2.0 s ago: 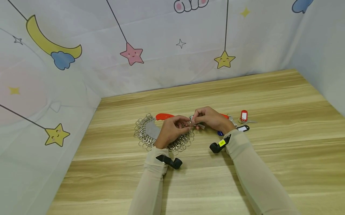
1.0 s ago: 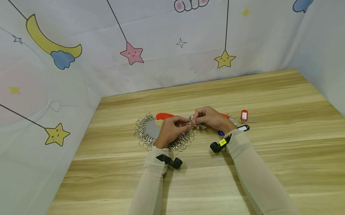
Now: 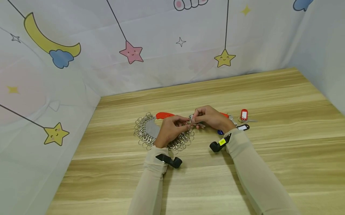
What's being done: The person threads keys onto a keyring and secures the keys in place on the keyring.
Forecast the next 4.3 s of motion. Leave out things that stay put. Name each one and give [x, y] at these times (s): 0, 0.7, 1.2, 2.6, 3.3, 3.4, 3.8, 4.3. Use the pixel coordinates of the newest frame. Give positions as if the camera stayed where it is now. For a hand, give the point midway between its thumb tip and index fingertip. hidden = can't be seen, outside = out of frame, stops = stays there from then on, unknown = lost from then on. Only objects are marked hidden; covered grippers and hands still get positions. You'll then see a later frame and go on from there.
right hand: [189, 120] [189, 120] [189, 121] [189, 120] [199, 102] [208, 98] [227, 111] [223, 108]

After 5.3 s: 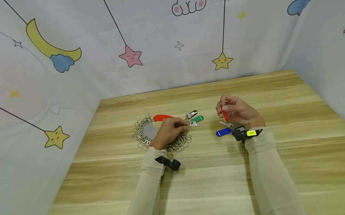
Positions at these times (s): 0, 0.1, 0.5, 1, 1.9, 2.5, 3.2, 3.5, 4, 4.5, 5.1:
key with orange-red tag: [224, 114] [224, 115] [217, 120] [218, 119] [203, 126] [201, 125] [195, 129] stops
right hand: [219, 107] [217, 108] [210, 113] [208, 112] [195, 121] [193, 120] [188, 125] [188, 123] [189, 123] [189, 123] [186, 123]

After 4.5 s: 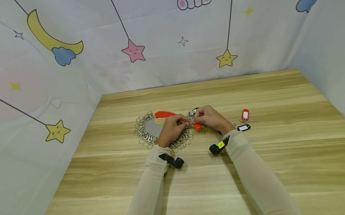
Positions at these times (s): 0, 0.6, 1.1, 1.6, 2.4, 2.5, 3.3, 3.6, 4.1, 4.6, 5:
key with orange-red tag: [197, 125] [198, 125] [196, 122] [198, 120] [197, 118] [196, 119] [198, 122] stops

